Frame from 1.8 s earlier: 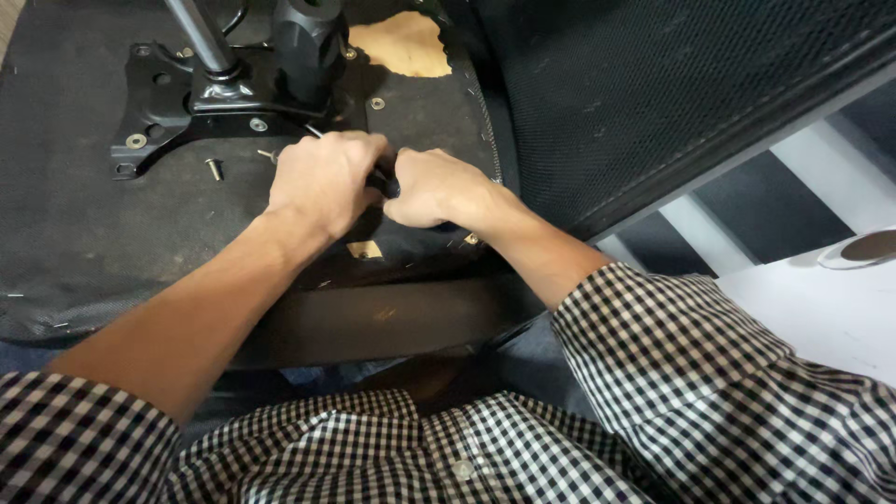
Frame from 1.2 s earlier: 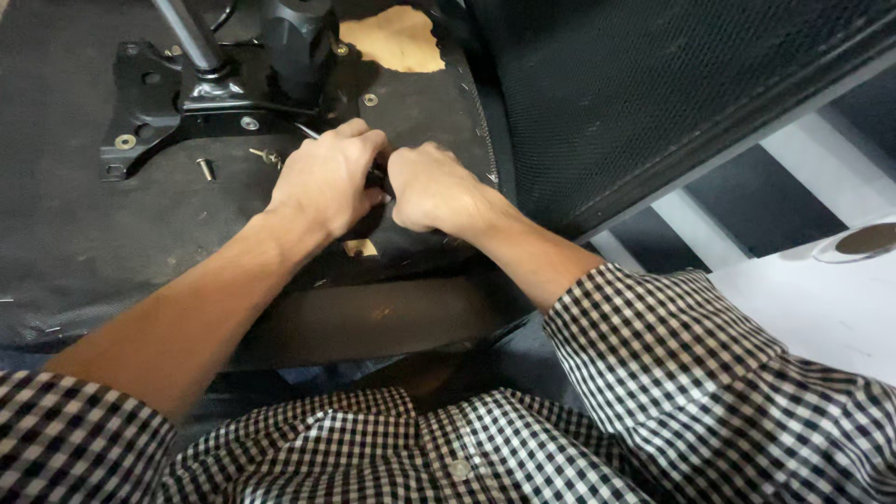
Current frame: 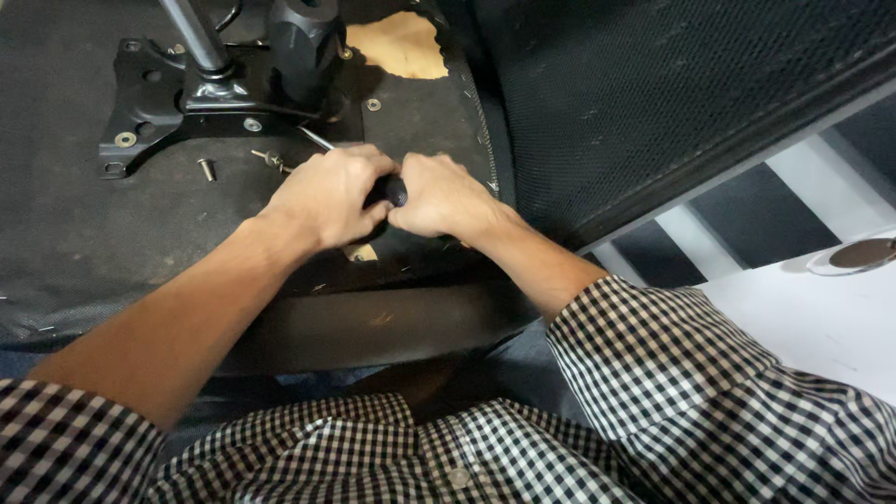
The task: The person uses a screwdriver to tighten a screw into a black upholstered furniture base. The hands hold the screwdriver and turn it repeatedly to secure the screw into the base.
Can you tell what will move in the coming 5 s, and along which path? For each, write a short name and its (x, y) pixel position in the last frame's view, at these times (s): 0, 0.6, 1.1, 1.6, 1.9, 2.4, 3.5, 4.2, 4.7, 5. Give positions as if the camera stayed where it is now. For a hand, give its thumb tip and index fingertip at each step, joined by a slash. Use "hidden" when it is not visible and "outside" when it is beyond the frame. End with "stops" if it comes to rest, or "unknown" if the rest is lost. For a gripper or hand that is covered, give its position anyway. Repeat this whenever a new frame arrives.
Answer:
right hand: (393, 216)/(412, 189) (406, 216)/(413, 186) (393, 215)/(401, 183) (392, 212)/(416, 217) (406, 225)/(419, 208) (383, 216)/(404, 212) (403, 207)/(400, 199) (405, 224)/(421, 205) (411, 210)/(412, 186) (389, 210)/(417, 190)

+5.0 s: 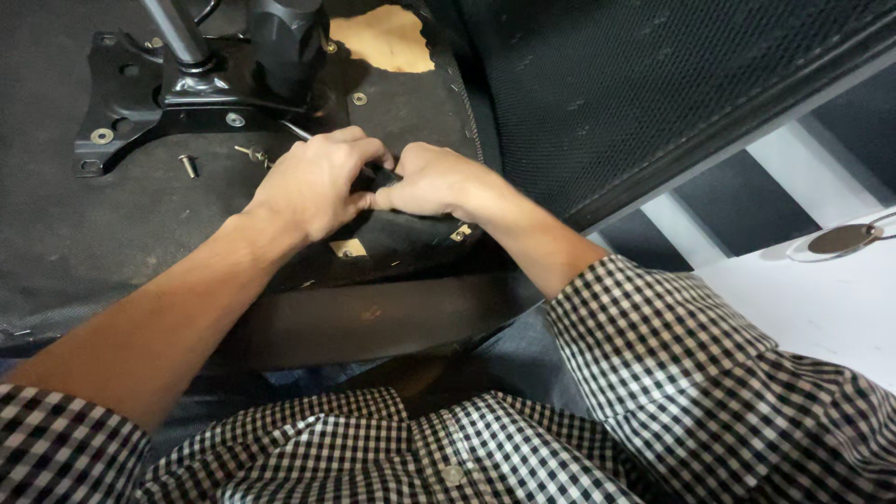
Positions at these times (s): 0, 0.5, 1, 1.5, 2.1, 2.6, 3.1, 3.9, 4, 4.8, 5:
right hand: (373, 205)/(401, 185) (377, 211)/(418, 203) (379, 207)/(406, 170) (378, 204)/(401, 178) (392, 212)/(411, 183) (382, 213)/(401, 184) (396, 210)/(398, 159) (387, 216)/(409, 190) (387, 213)/(408, 184) (393, 214)/(399, 162) (375, 198)/(403, 154)

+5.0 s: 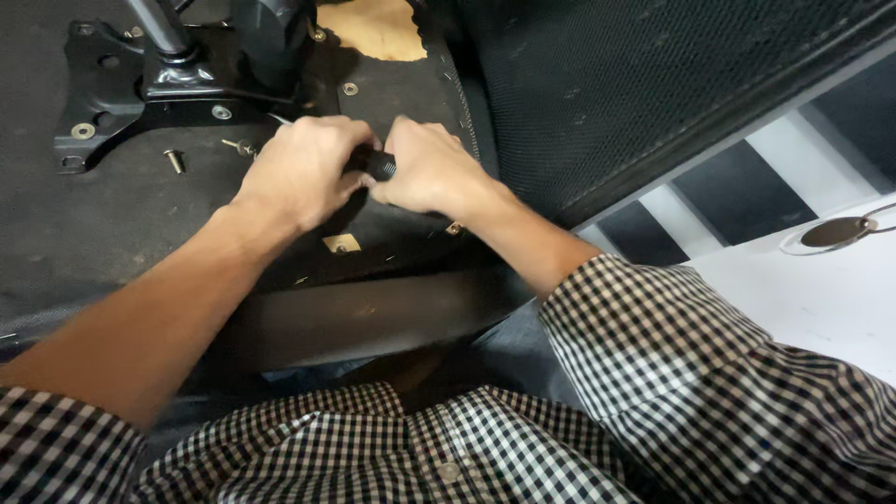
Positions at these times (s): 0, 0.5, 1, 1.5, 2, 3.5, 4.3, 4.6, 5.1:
left hand: (365, 180)/(369, 147) (361, 181)/(368, 142) (362, 184)/(366, 148) (357, 181)/(366, 149) (360, 183)/(360, 149) (365, 189)/(373, 151) (377, 197)/(381, 148) (379, 193)/(373, 148) (379, 189)/(381, 141)
right hand: (366, 191)/(394, 144) (366, 188)/(399, 147) (370, 186)/(396, 184) (373, 184)/(402, 191) (373, 192)/(387, 178) (377, 195)/(405, 189) (378, 200)/(414, 177) (368, 198)/(410, 172) (387, 200)/(390, 152)

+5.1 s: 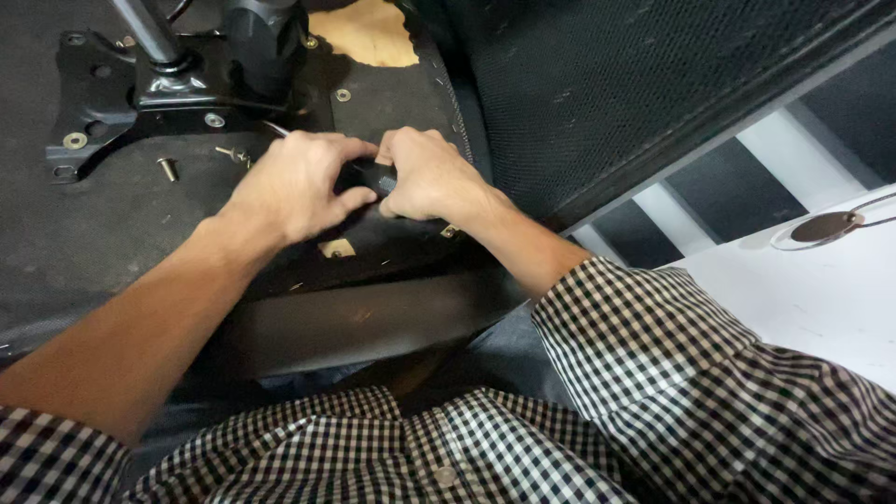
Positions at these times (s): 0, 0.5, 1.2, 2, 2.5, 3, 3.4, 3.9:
left hand: (373, 196)/(375, 149) (368, 200)/(373, 158) (363, 204)/(364, 162) (364, 197)/(369, 158) (365, 210)/(373, 166) (348, 199)/(359, 161) stops
right hand: (382, 206)/(384, 159) (375, 205)/(393, 161) (369, 204)/(390, 207) (348, 203)/(378, 211) (365, 220)/(387, 183) (354, 210)/(385, 202) (379, 217)/(408, 202) (352, 216)/(376, 209)

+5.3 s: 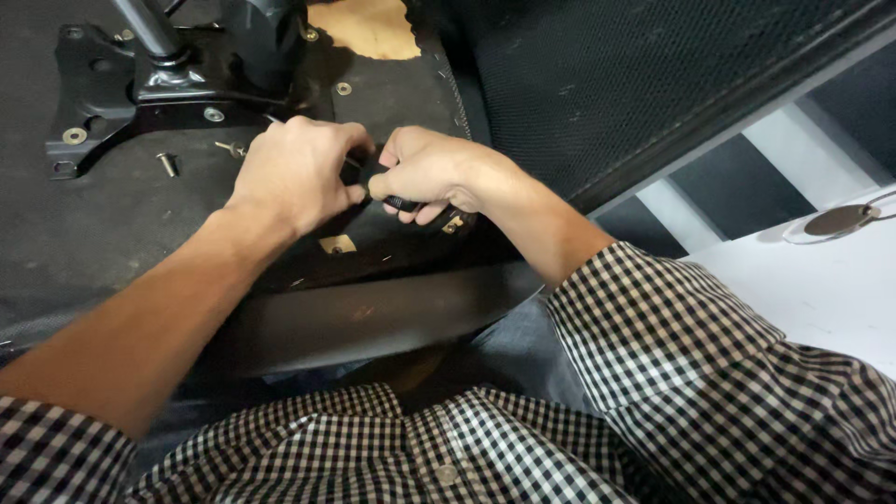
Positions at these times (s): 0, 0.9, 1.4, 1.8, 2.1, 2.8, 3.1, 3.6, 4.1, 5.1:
left hand: (354, 192)/(359, 153) (364, 195)/(374, 151) (364, 203)/(369, 163) (369, 195)/(371, 153) (365, 185)/(373, 149) (372, 200)/(379, 151) (363, 196)/(364, 158) (366, 185)/(371, 151) (373, 201)/(378, 161) (378, 193)/(384, 157)
right hand: (374, 195)/(386, 191) (375, 186)/(401, 196) (374, 202)/(408, 202) (391, 195)/(414, 192) (384, 196)/(427, 190) (384, 200)/(399, 165) (372, 193)/(390, 201) (369, 187)/(386, 203) (375, 202)/(402, 193) (396, 206)/(406, 154)

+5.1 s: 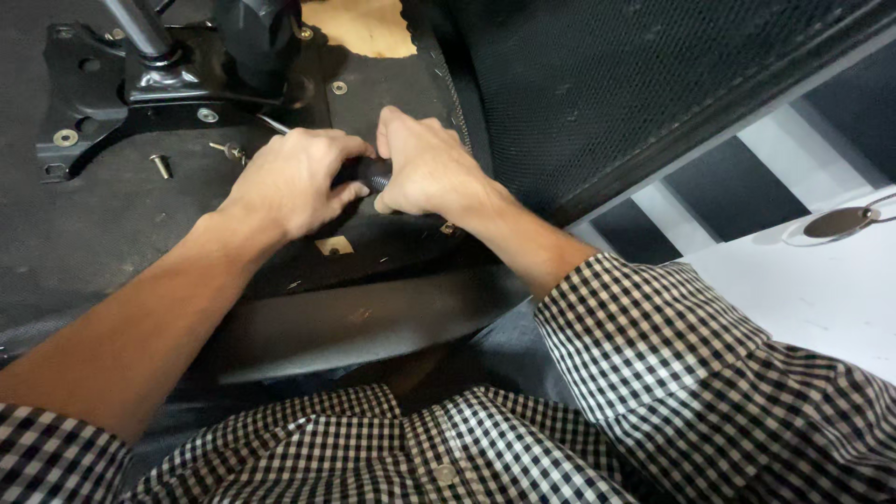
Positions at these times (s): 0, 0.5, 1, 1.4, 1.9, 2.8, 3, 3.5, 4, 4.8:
right hand: (384, 204)/(393, 151) (368, 201)/(413, 193) (370, 189)/(403, 191) (376, 190)/(394, 192) (364, 188)/(388, 197) (371, 172)/(390, 200) (366, 193)/(401, 173) (380, 200)/(404, 182) (369, 204)/(393, 166) (361, 192)/(369, 203)

